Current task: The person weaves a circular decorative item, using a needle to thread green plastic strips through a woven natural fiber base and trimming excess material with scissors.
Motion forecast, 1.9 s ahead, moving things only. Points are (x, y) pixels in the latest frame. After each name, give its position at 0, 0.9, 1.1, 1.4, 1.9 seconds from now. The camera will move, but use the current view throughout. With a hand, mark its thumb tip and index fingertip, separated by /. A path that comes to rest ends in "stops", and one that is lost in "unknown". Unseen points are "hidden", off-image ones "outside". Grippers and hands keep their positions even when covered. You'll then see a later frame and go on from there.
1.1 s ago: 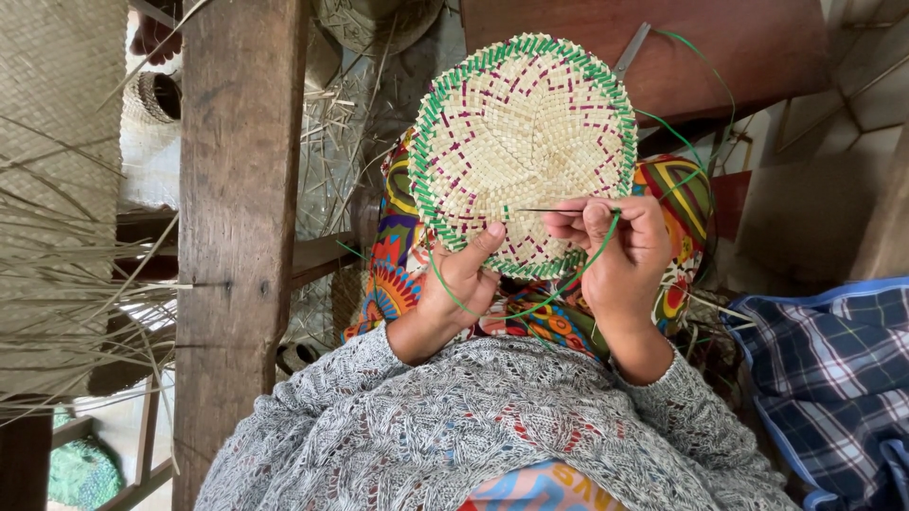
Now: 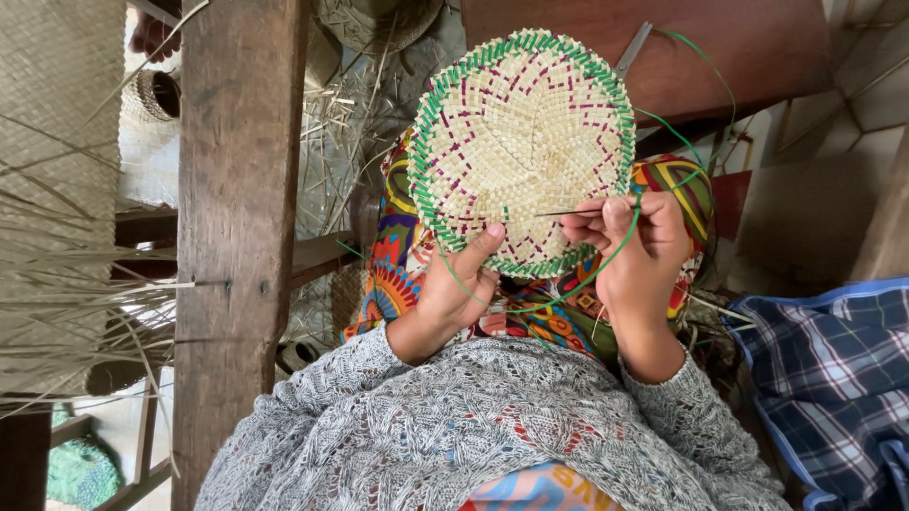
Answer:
right hand: (617, 200)/(621, 207) (620, 193)/(620, 199) (620, 193)/(621, 199) (612, 188)/(613, 195) (605, 188)/(606, 193)

